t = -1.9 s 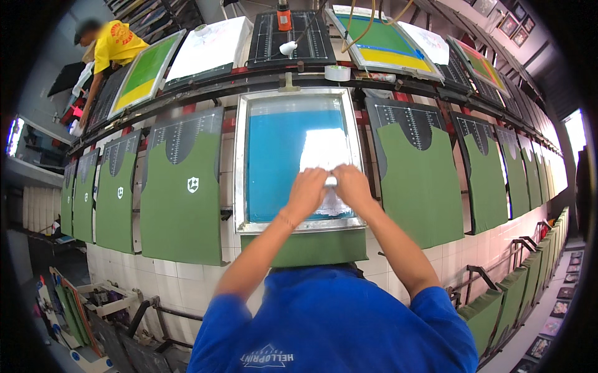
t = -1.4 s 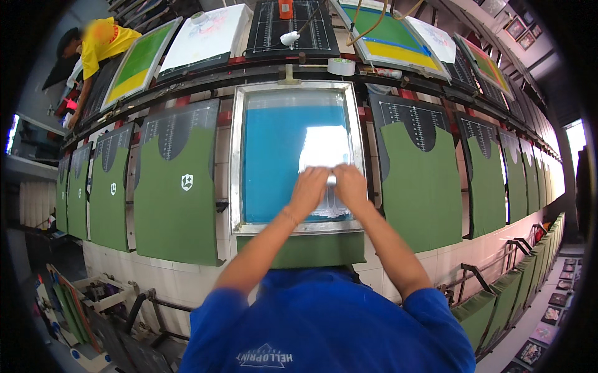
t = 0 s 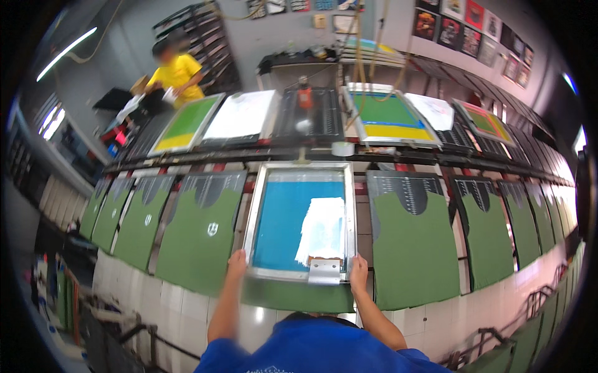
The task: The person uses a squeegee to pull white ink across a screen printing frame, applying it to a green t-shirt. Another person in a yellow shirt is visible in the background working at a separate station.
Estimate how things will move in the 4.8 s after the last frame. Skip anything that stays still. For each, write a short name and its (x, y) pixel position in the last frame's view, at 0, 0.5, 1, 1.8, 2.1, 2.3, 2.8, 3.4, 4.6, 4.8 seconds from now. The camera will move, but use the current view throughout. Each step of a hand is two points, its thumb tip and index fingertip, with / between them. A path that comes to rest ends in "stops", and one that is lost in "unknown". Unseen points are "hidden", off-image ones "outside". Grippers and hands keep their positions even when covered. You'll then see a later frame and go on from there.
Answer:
aluminium screen printing frame with blue mesh: (302, 220) (345, 233) (414, 224) (408, 222) (407, 224) (410, 224) (408, 223) (406, 223) (415, 222) (415, 222)
metal-handled squeegee: (324, 270) (324, 270) (324, 270) (324, 270) (324, 270) (324, 270) (431, 261) (426, 245) (419, 277) (414, 235)
left hand: (242, 249)/(245, 251) (284, 275)/(281, 274) (370, 262)/(361, 260) (353, 260)/(353, 265) (353, 262)/(349, 262) (359, 262)/(348, 260) (427, 278)/(429, 285) (427, 277)/(429, 284) (435, 278)/(436, 266) (434, 235)/(433, 224)
right hand: (356, 258)/(357, 254) (408, 274)/(405, 269) (459, 257)/(456, 253) (458, 252)/(451, 251) (457, 256)/(452, 253) (458, 254)/(455, 251) (446, 268)/(445, 258) (443, 246)/(439, 239) (445, 271)/(442, 262) (439, 232)/(436, 227)

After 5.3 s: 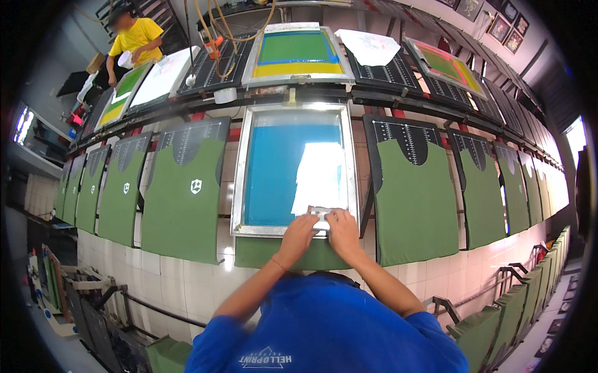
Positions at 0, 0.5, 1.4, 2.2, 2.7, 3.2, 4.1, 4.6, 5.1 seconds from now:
aluminium screen printing frame with blue mesh: (294, 169) (294, 166) (389, 178) (412, 170) (411, 171) (411, 172) (406, 172) (409, 171) (420, 171)
metal-handled squeegee: (321, 218) (411, 227) (411, 227) (411, 227) (411, 227) (411, 227) (418, 192) (416, 210) (413, 174)
left hand: (316, 231)/(318, 217) (231, 202)/(225, 199) (326, 216)/(322, 216) (362, 205)/(354, 205) (344, 211)/(351, 209) (352, 209)/(351, 210) (428, 230)/(431, 237) (430, 232)/(429, 240) (428, 180)/(433, 171)
right hand: (334, 226)/(329, 217) (350, 209)/(354, 204) (439, 221)/(431, 221) (453, 205)/(447, 206) (456, 206)/(448, 204) (452, 207)/(445, 206) (443, 194)/(440, 189) (442, 212)/(438, 203) (437, 176)/(433, 173)

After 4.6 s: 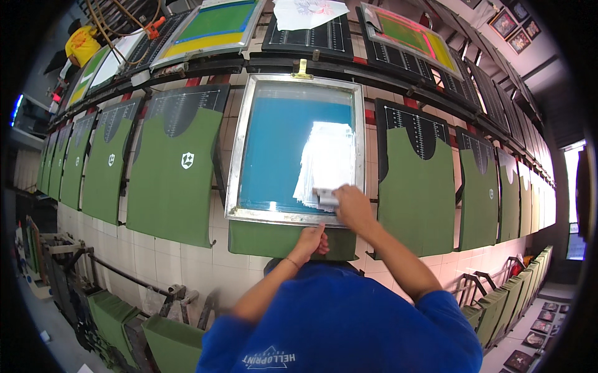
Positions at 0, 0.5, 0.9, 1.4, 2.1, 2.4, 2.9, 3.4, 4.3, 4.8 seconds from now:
aluminium screen printing frame with blue mesh: (298, 148) (302, 149) (302, 149) (302, 149) (298, 149) (299, 147) (376, 160) (418, 166) stops
metal-handled squeegee: (328, 197) (328, 153) (322, 216) (332, 147) (388, 217) (388, 217) (388, 217) (388, 217) (388, 217) (403, 215)
left hand: (325, 227)/(324, 236) (322, 161)/(329, 152) (316, 221)/(326, 207) (328, 157)/(333, 145) (255, 185)/(244, 178) (238, 182)/(234, 179) (310, 202)/(305, 195) (369, 198)/(360, 192) (364, 198)/(360, 197) (424, 239)/(425, 242)
right hand: (340, 205)/(335, 193) (340, 158)/(336, 155) (337, 220)/(331, 207) (342, 156)/(338, 150) (365, 205)/(367, 201) (368, 197)/(361, 198) (426, 217)/(419, 218) (450, 208)/(446, 212) (451, 207)/(444, 203) (439, 232)/(442, 217)

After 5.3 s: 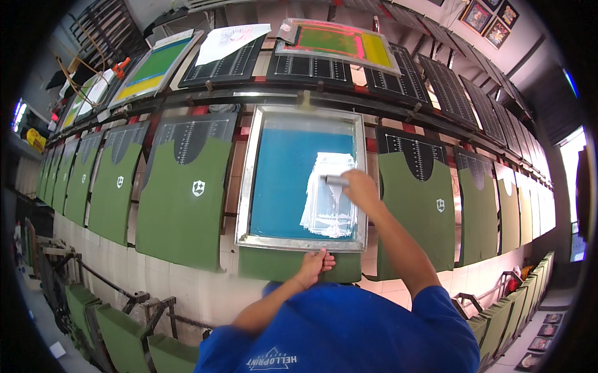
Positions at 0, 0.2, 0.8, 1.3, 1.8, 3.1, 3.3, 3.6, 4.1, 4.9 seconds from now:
aluminium screen printing frame with blue mesh: (304, 177) (305, 177) (307, 178) (307, 178) (307, 178) (305, 177) (332, 183) (407, 194) (421, 187) (414, 187)
metal-handled squeegee: (337, 181) (335, 178) (332, 205) (325, 242) (330, 172) (417, 237) stops
left hand: (324, 247)/(329, 256) (323, 247)/(328, 257) (329, 210)/(334, 200) (323, 246)/(331, 233) (328, 183)/(334, 174) (241, 209)/(237, 217) (261, 221)/(268, 228) (345, 225)/(345, 228) (375, 219)/(370, 223) (360, 225)/(357, 225)
right hand: (346, 190)/(343, 182) (345, 190)/(342, 181) (343, 211)/(340, 203) (340, 245)/(336, 236) (342, 183)/(340, 177) (362, 223)/(359, 221) (394, 232)/(387, 231) (446, 237)/(439, 238) (453, 222)/(447, 219) (450, 225)/(446, 224)

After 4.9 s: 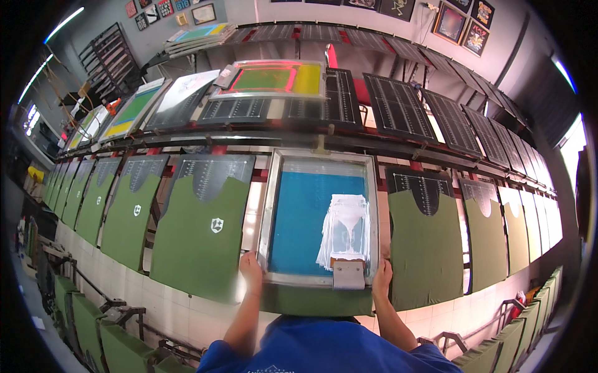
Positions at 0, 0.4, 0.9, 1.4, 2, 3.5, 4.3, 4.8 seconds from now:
aluminium screen printing frame with blue mesh: (319, 217) (317, 219) (317, 217) (316, 217) (321, 217) (321, 217) (312, 213) (402, 228)
metal-handled squeegee: (349, 273) (349, 273) (344, 257) (345, 232) (344, 232) (329, 264) (417, 269) (417, 269)
left hand: (251, 253)/(254, 253) (315, 278)/(314, 277) (339, 281)/(342, 288) (339, 282)/(341, 291) (339, 239)/(342, 234) (332, 285)/(338, 270) (254, 243)/(252, 246) (343, 264)/(338, 258)
right hand: (382, 261)/(380, 259) (359, 272)/(369, 258) (356, 266)/(354, 258) (355, 240)/(353, 232) (356, 239)/(353, 233) (346, 285)/(345, 270) (367, 257)/(365, 255) (444, 268)/(438, 270)

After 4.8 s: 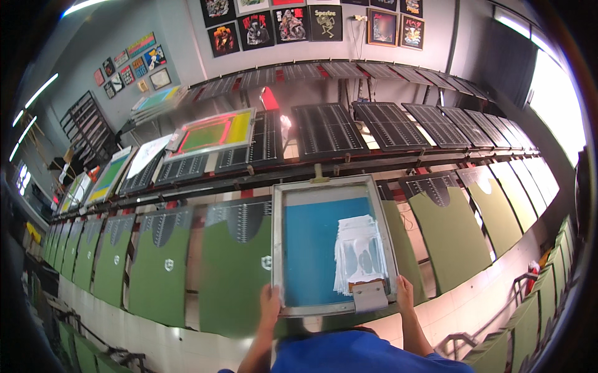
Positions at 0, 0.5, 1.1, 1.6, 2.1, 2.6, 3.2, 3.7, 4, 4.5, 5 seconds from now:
aluminium screen printing frame with blue mesh: (332, 245) (357, 234) (354, 235) (361, 233) (356, 234) (356, 236) (363, 232) stops
metal-handled squeegee: (369, 296) (369, 296) (369, 296) (369, 296) (386, 276) (373, 226) (380, 271) (379, 277) (380, 283) (372, 245) (361, 282)
left hand: (275, 287)/(273, 284) (309, 275)/(308, 273) (296, 282)/(301, 282) (328, 275)/(323, 273) (386, 287)/(391, 292) (386, 288)/(392, 294) (389, 269)/(390, 261) (389, 275)/(392, 262) (387, 282)/(391, 269) (388, 247)/(389, 236) (362, 281)/(352, 269)
right hand: (398, 277)/(393, 280) (416, 256)/(409, 260) (416, 256)/(413, 265) (415, 257)/(417, 254) (406, 276)/(401, 266) (390, 226)/(386, 221) (400, 266)/(395, 260) (401, 268)/(397, 264) (400, 274)/(396, 268) (394, 243)/(391, 239) (401, 277)/(402, 263)

